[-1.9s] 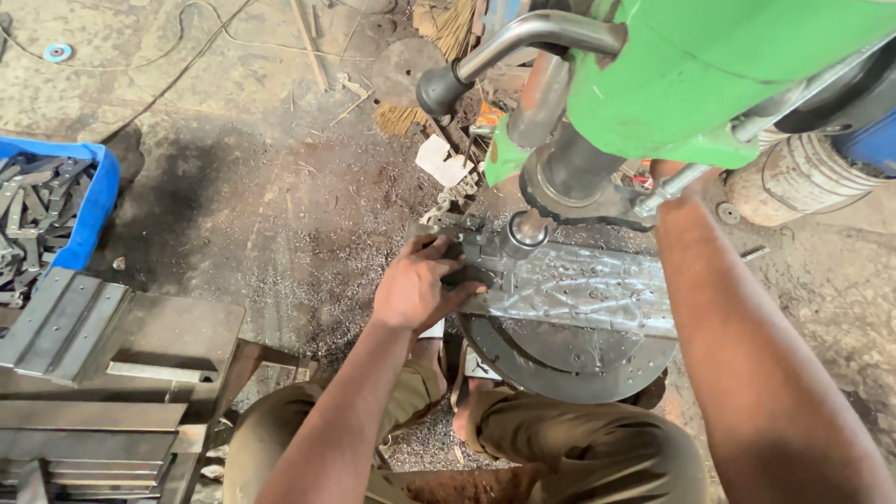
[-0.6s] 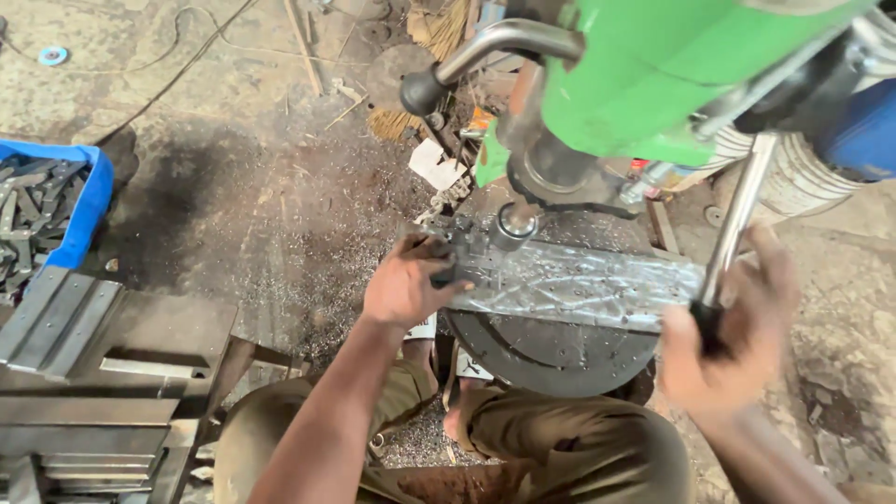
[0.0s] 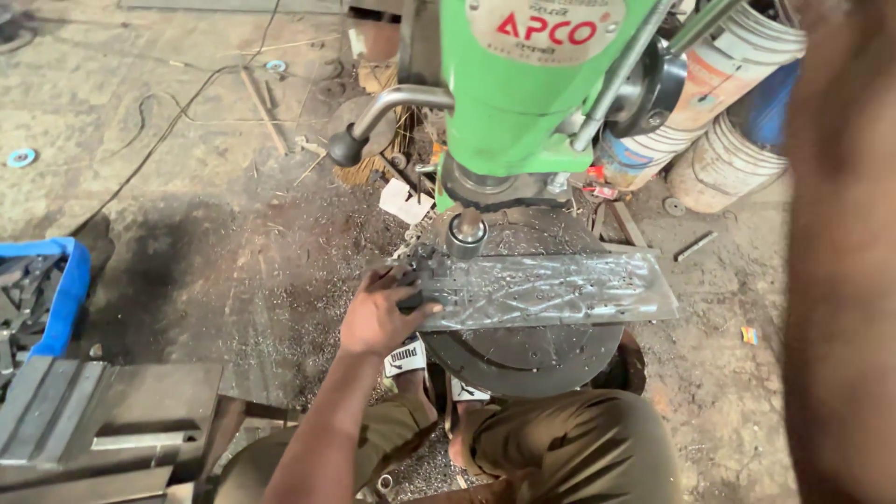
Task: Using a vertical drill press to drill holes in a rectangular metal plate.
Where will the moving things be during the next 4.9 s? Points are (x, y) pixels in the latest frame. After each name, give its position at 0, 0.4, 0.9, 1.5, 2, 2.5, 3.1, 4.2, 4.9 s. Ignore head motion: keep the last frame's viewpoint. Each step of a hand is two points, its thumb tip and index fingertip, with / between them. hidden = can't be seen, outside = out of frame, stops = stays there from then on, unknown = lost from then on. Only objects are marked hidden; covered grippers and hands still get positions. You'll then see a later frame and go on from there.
small rectangular dark metal plate: (431, 284) (423, 291) (436, 287) (451, 286) (453, 287) (457, 283) stops
steel drill press feed lever: (707, 20) (690, 43) stops
left hand: (437, 312)/(416, 286) (420, 320)/(406, 287) (393, 316)/(384, 296) (417, 318)/(408, 300) (424, 316)/(411, 299) (422, 313)/(412, 295) stops
right hand: outside (527, 294)/(526, 283) (478, 306)/(474, 295) (494, 301)/(489, 293) (484, 313)/(493, 288) (511, 293)/(500, 279) (499, 294)/(496, 285) (503, 293)/(507, 265) (513, 260)/(542, 235)

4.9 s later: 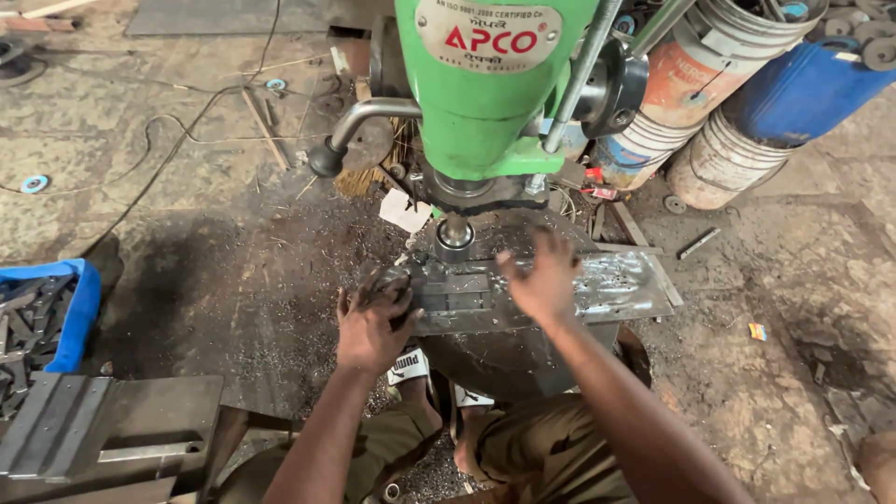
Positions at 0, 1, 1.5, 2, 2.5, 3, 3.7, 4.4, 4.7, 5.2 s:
right hand: (504, 257)/(532, 231) (492, 298)/(491, 281) (504, 283)/(504, 262) (491, 313)/(490, 290) stops

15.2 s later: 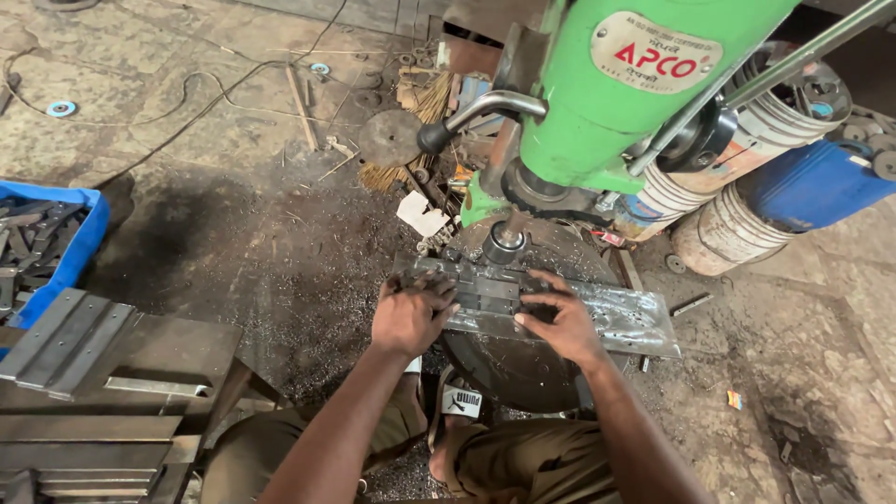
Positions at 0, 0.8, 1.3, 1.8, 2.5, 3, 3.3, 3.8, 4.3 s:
steel drill press feed lever: (805, 53) (805, 53) (805, 53) (722, 133) (646, 205) (642, 200) stops
right hand: (517, 321)/(520, 303) (514, 321)/(517, 298) (594, 281)/(600, 255) unknown

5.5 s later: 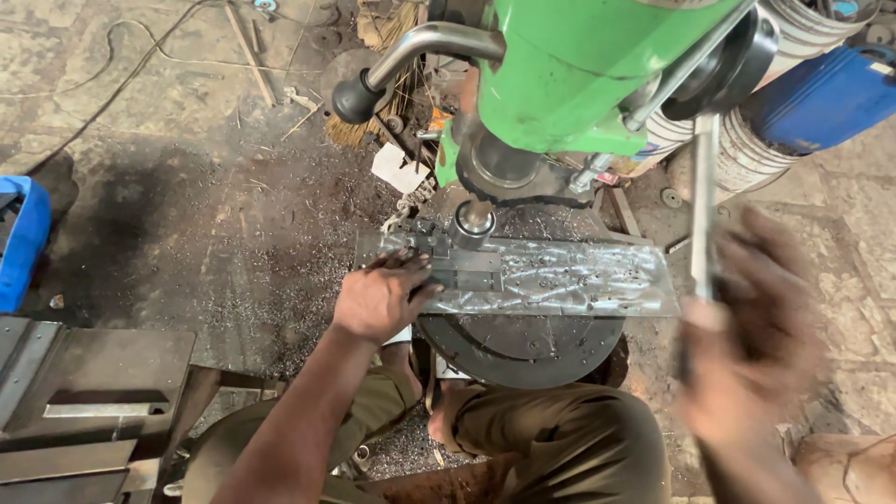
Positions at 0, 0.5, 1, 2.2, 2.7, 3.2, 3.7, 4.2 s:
steel drill press feed lever: (703, 210) (776, 88) (823, 8) (801, 9) outside (744, 217) (644, 164) (643, 154)

